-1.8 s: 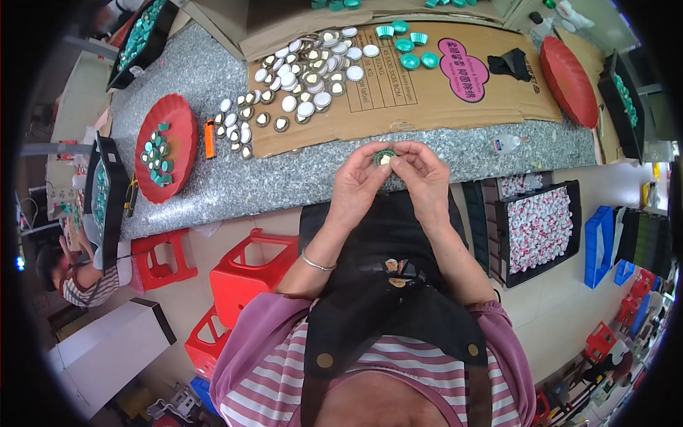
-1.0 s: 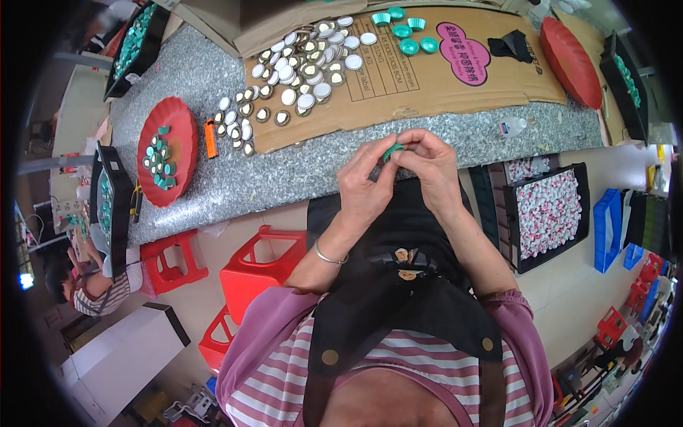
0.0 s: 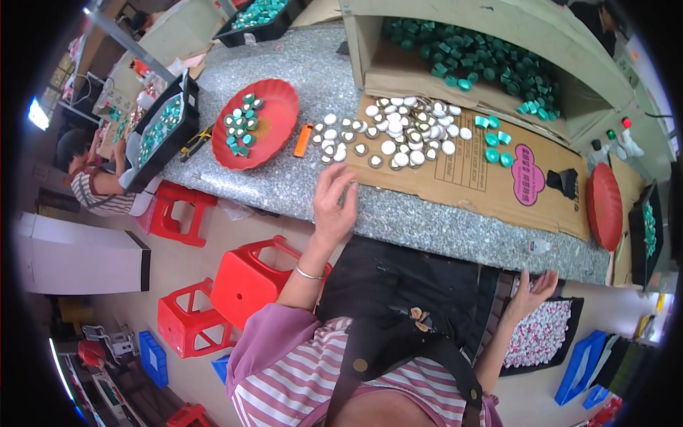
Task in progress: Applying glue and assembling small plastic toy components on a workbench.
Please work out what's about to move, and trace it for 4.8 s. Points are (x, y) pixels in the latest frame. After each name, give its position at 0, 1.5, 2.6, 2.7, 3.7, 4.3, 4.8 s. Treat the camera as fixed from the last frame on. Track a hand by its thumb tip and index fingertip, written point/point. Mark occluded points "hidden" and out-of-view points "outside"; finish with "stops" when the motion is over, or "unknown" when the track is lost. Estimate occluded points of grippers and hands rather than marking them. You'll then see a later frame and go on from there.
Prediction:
small glue bottle: (540, 247) (534, 230) (510, 250) (511, 252) (505, 253) stops
green ribbed plastic cap: (492, 156) (489, 155) (439, 212) (441, 211) (455, 224) stops
left hand: (353, 187)/(354, 174) (488, 166)/(489, 149) (430, 221)/(441, 196) (430, 220)/(441, 195) (443, 225)/(457, 208) stops
right hand: (527, 271)/(554, 272) (517, 225)/(524, 220) (493, 260)/(515, 238) (492, 262)/(516, 244) (482, 259)/(501, 244) (480, 258)/(497, 243) (477, 259)/(493, 245)

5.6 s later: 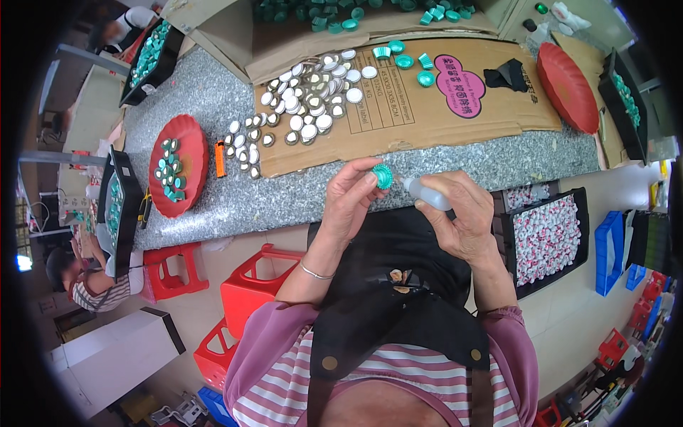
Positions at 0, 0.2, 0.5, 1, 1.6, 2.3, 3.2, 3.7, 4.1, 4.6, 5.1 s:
small glue bottle: (428, 193) (427, 192) (430, 194) (506, 156) (500, 152) stops
green ribbed plastic cap: (381, 176) (384, 178) (387, 181) (361, 171) (343, 167) (337, 172) (378, 163) (379, 164) stops
gold and white disc: (354, 95) (354, 95) (354, 95) (354, 95) (354, 95) (354, 95) (384, 163) (375, 163) (369, 164) (374, 166) (370, 170)
left hand: (372, 177)/(379, 161) (371, 175)/(381, 164) (373, 175)/(384, 167) (345, 170)/(357, 161) (325, 166)/(337, 156) (322, 170)/(335, 158) (365, 171)/(369, 152) (368, 170)/(375, 151) (370, 173)/(376, 154) (374, 174)/(380, 155) (376, 176)/(382, 153)
right hand: (419, 201)/(427, 183) (419, 200)/(427, 181) (423, 199)/(430, 182) (498, 160)/(506, 145) (401, 135)/(401, 120) (401, 111)/(396, 94) (402, 180)/(403, 152) (392, 180)/(393, 154) (389, 179)/(386, 155) (392, 180)/(388, 157) (388, 183)/(382, 164)

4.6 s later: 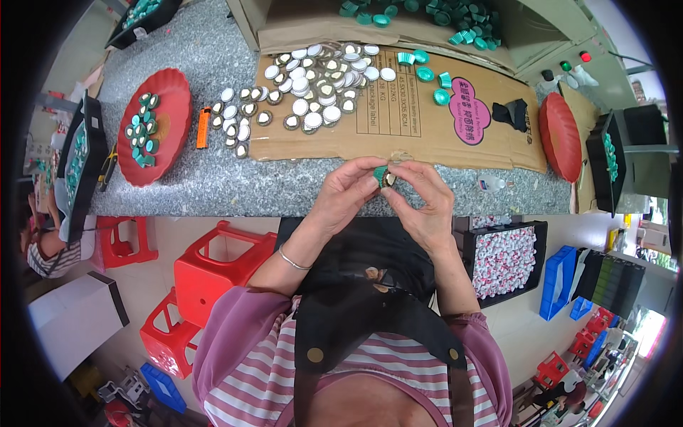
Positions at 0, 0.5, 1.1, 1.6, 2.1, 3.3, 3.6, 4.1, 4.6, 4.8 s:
green ribbed plastic cap: (381, 175) (377, 175) (375, 177) (374, 176) (378, 174) (382, 179) (381, 182) (380, 180) (381, 182) (357, 169)
gold and white disc: (390, 178) (382, 181) (380, 185) (381, 186) (386, 182) (389, 189) (388, 192) (389, 189) (388, 191) (360, 176)
left hand: (373, 180)/(383, 162) (374, 182)/(385, 161) (371, 181)/(379, 164) (372, 183)/(379, 169) (373, 176)/(376, 161) (381, 191)/(381, 167) (383, 193)/(384, 173) (382, 190)/(382, 167) (381, 191)/(381, 171) (356, 176)/(360, 158)
right hand: (391, 191)/(395, 168) (383, 191)/(385, 173) (381, 190)/(386, 175) (379, 189)/(385, 177) (383, 189)/(389, 170) (389, 187)/(392, 168) (389, 186)/(393, 164) (388, 190)/(388, 171) (389, 190)/(390, 173) (424, 204)/(431, 192)

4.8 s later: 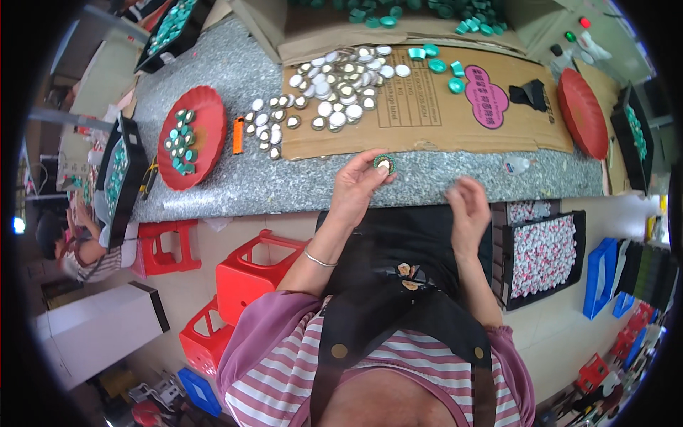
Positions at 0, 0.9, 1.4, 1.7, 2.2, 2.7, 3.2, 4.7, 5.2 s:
small glue bottle: (516, 165) (526, 169) (499, 145) (501, 146) (503, 146) (500, 147) (500, 148) (439, 166) (487, 173)
green ribbed plastic cap: hidden hidden hidden (390, 24) (379, 39) (428, 53) hidden (405, 162) (405, 162)
left hand: (383, 169)/(385, 152) (286, 112)/(279, 98) (357, 59)/(360, 50) (392, 30)/(387, 21) (384, 45)/(383, 26) (443, 62)/(429, 48) (458, 88)/(451, 75) (404, 174)/(408, 149) (391, 165)/(403, 143)
right hand: (453, 193)/(459, 181) (514, 165)/(522, 155) (485, 149)/(492, 137) (483, 150)/(489, 141) (482, 150)/(489, 138) (479, 148)/(486, 136) (477, 149)/(483, 138) (442, 179)/(433, 150) (476, 194)/(493, 172)

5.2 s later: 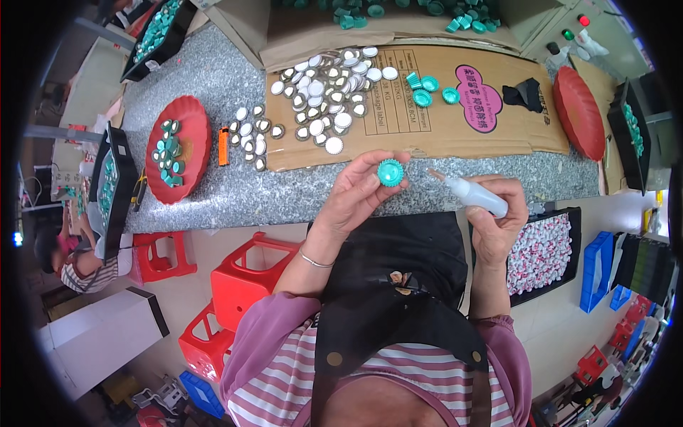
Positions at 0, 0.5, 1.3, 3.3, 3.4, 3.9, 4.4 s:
small glue bottle: (476, 196) (475, 200) (457, 200) (456, 201) (455, 202) (457, 203) (524, 185)
left hand: (376, 176)/(389, 151) (372, 173)/(383, 146) (380, 181)/(394, 154) (382, 173)/(394, 163) (382, 172)/(394, 165) (381, 170)/(398, 170) (365, 167)/(379, 163)
right hand: (465, 207)/(484, 183) (461, 208)/(475, 185) (433, 206)/(450, 185) (433, 205)/(444, 189) (432, 206)/(444, 190) (441, 206)/(453, 192) (511, 178)/(517, 170)

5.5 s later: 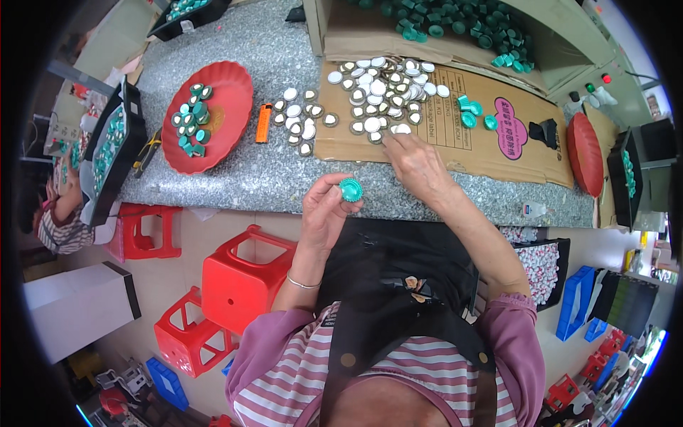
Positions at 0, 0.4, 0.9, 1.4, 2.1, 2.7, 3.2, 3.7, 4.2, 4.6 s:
green ribbed plastic cap: (350, 190) (378, 181) (398, 177) (418, 173) (433, 180) (433, 181) (430, 183) (418, 180) (427, 182) (425, 176)
gold and white disc: hidden (447, 156) (448, 153) (453, 162) (444, 185) (440, 185) (436, 188) (423, 185) (428, 187) (426, 180)
left hand: (336, 187)/(347, 174) (361, 177)/(375, 168) (382, 175)/(394, 159) (400, 173)/(413, 159) (423, 182)/(433, 166) (424, 185)/(433, 169) (423, 187)/(433, 171) (418, 187)/(423, 167) (425, 188)/(429, 170) (424, 181)/(428, 164)
right hand: (392, 152)/(389, 140) (449, 153)/(445, 144) (450, 160)/(448, 142) (454, 171)/(455, 154) (445, 196)/(449, 174) (442, 195)/(446, 173) (438, 197)/(442, 175) (426, 196)/(431, 175) (433, 196)/(438, 181) (434, 188)/(436, 175)

